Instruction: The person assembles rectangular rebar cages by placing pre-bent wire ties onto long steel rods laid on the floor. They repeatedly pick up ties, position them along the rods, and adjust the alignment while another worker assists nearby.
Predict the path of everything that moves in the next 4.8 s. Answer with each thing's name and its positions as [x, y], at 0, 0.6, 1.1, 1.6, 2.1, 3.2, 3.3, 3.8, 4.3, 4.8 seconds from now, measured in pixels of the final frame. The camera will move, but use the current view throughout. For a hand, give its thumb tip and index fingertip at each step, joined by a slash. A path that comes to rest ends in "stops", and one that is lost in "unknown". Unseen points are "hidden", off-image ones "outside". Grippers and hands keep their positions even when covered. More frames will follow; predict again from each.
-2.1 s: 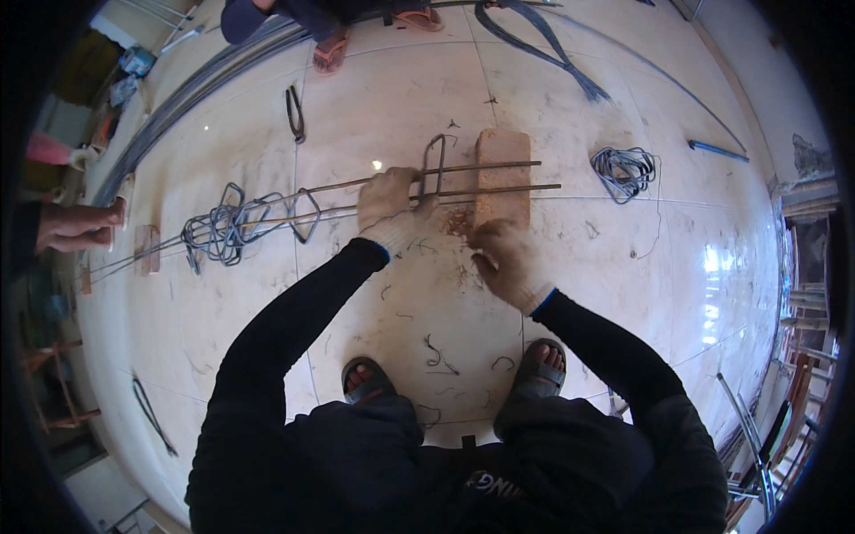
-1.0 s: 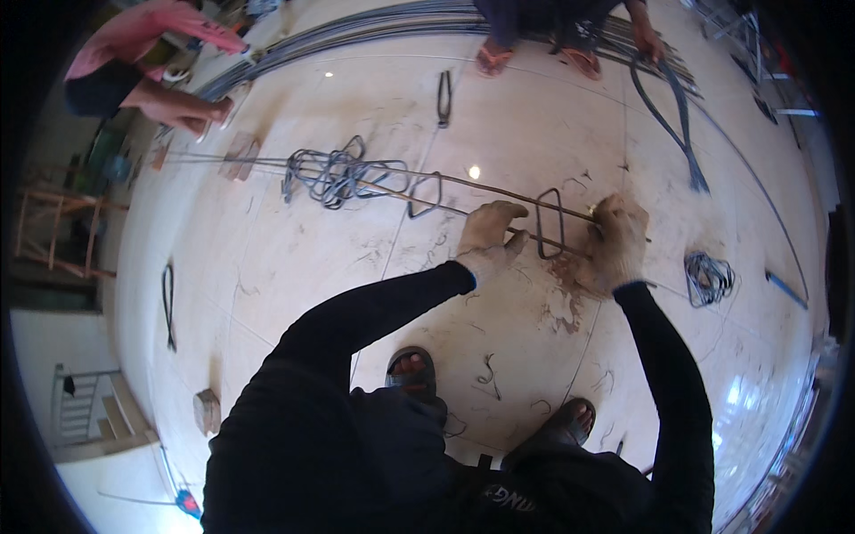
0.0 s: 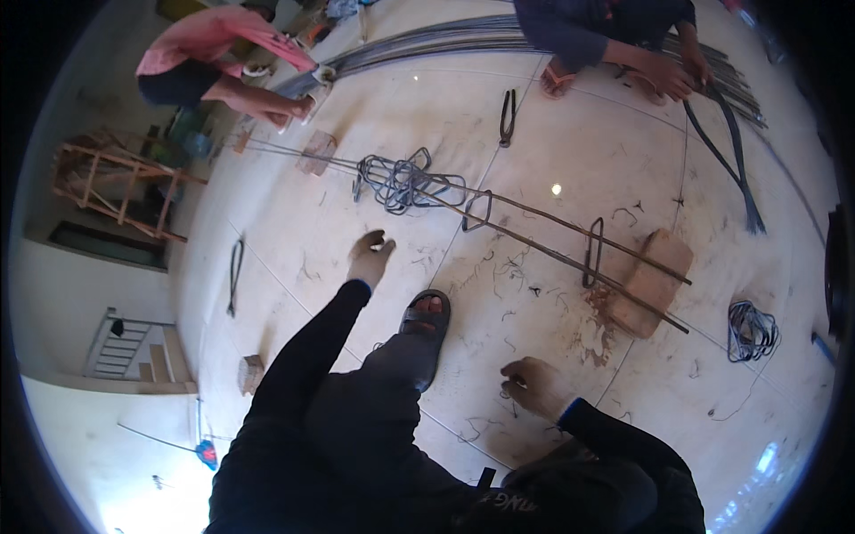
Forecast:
bunch of rectangular wire ties: [399, 183] [399, 183] [405, 180] [398, 177] [404, 176] [396, 174] [394, 173] [399, 176] [400, 176] [383, 177]
rectangular wire tie: hidden [428, 189] [380, 170] [376, 180] stops
rectangular wire tie: [359, 182] [359, 182] [359, 182] [359, 182] [359, 182] [359, 182] [359, 182] [359, 182] [359, 182] [368, 155]
left hand: [397, 244]/[387, 236] [449, 225]/[451, 223] [409, 217]/[400, 211] [422, 207]/[420, 204] [398, 194]/[396, 193] [394, 188]/[391, 183] [396, 187]/[395, 185] [419, 195]/[414, 192] [379, 188]/[373, 183] [370, 154]/[372, 159]
right hand: [507, 386]/[508, 374] [533, 294]/[534, 279] [444, 182]/[443, 171] [444, 158]/[445, 155] [435, 161]/[450, 156] [427, 170]/[427, 168] [427, 168]/[425, 168] [410, 154]/[412, 151] [414, 163]/[417, 159] [386, 174]/[386, 174]

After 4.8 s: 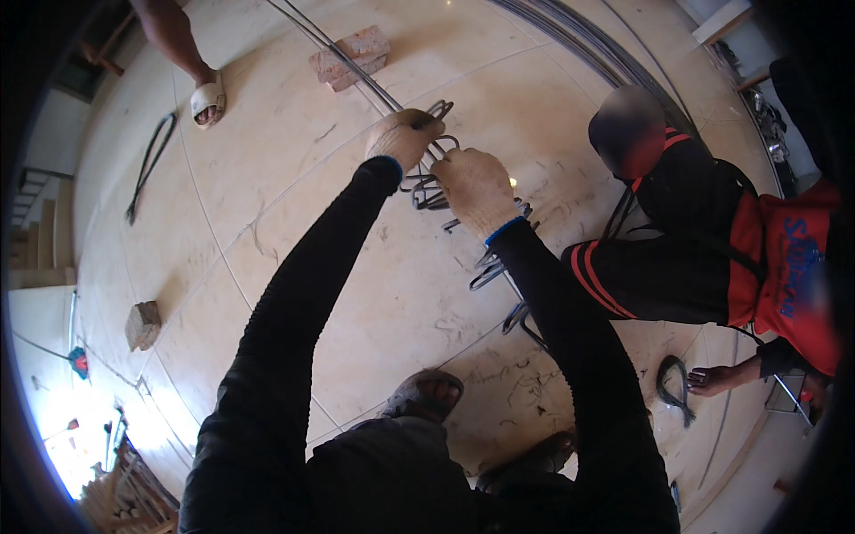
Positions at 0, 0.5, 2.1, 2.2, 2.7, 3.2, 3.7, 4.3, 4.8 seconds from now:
long steel rod: [436, 147] [436, 147] [484, 189] [478, 188] [487, 187] [483, 193] [491, 202] [493, 192] [497, 191]
long steel rod: [426, 155] [426, 155] [466, 206] [461, 204] [470, 207] [466, 210] [470, 218] [471, 215] [472, 211]
bunch of rectangular wire ties: [440, 178] [445, 188] [507, 238] [502, 237] [518, 237] stops
rectangular wire tie: [490, 272] [490, 272] [515, 307] [513, 303] [527, 304] [531, 293] [530, 297] [539, 302] [538, 297]
rectangular wire tie: [430, 123] [431, 135] [404, 132] stops
left hand: [436, 125]/[426, 125] [435, 106]/[421, 91] [514, 269]/[524, 272] [511, 268]/[519, 272] [523, 270]/[525, 271] [511, 259]/[510, 270] [503, 250]/[509, 267] [507, 257]/[507, 268] [513, 262]/[520, 267]
right hand: [449, 180]/[449, 179] [454, 180]/[442, 173] [538, 256]/[542, 249] [534, 252]/[537, 246] [542, 257]/[545, 252] [593, 253]/[599, 232] [531, 263]/[542, 263] [536, 248]/[543, 258] [558, 245]/[554, 264]

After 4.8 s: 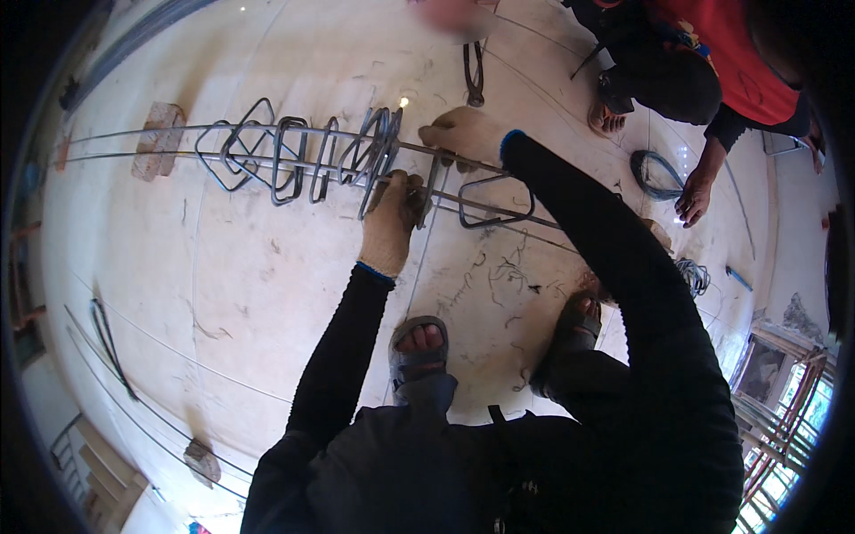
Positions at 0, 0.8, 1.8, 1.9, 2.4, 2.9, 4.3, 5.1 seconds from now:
bunch of rectangular wire ties: [373, 154] [373, 154] [379, 136] [380, 139] [369, 164] stops
rectangular wire tie: [430, 190] [430, 190] [430, 190] [430, 190] [423, 197] [424, 209] stops
left hand: [394, 178]/[408, 176] [403, 183]/[409, 175] [376, 158]/[361, 143] [372, 171]/[360, 159] [416, 217]/[404, 215] [411, 182]/[418, 190] [246, 180]/[248, 179] [233, 134]/[229, 131]
right hand: [420, 131]/[438, 149] [525, 183]/[533, 202] [415, 148]/[425, 140] [414, 147]/[426, 142] [421, 150]/[430, 139] [418, 141]/[428, 137] [410, 155]/[419, 146] [408, 154]/[417, 144]

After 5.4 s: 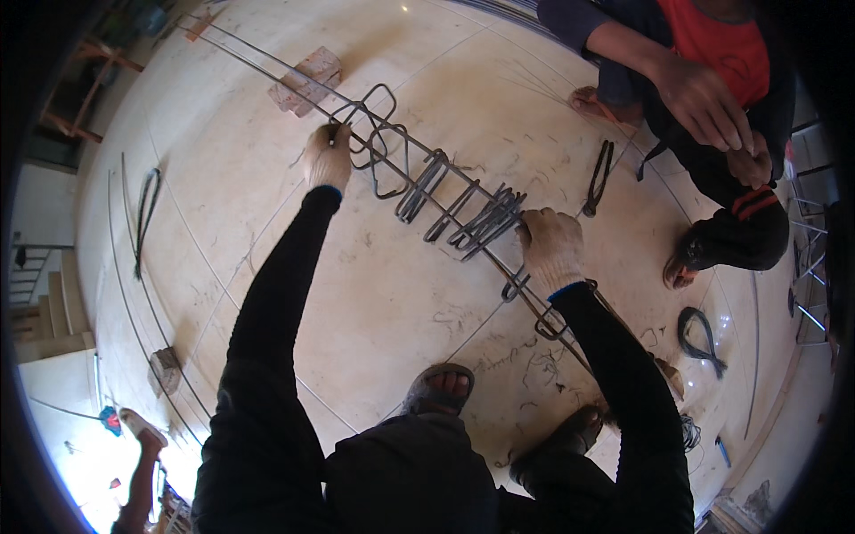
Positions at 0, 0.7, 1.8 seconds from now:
rectangular wire tie: [363, 117] [345, 134] [350, 131]
left hand: [346, 128]/[341, 131] [334, 120]/[330, 124] [380, 188]/[371, 183]

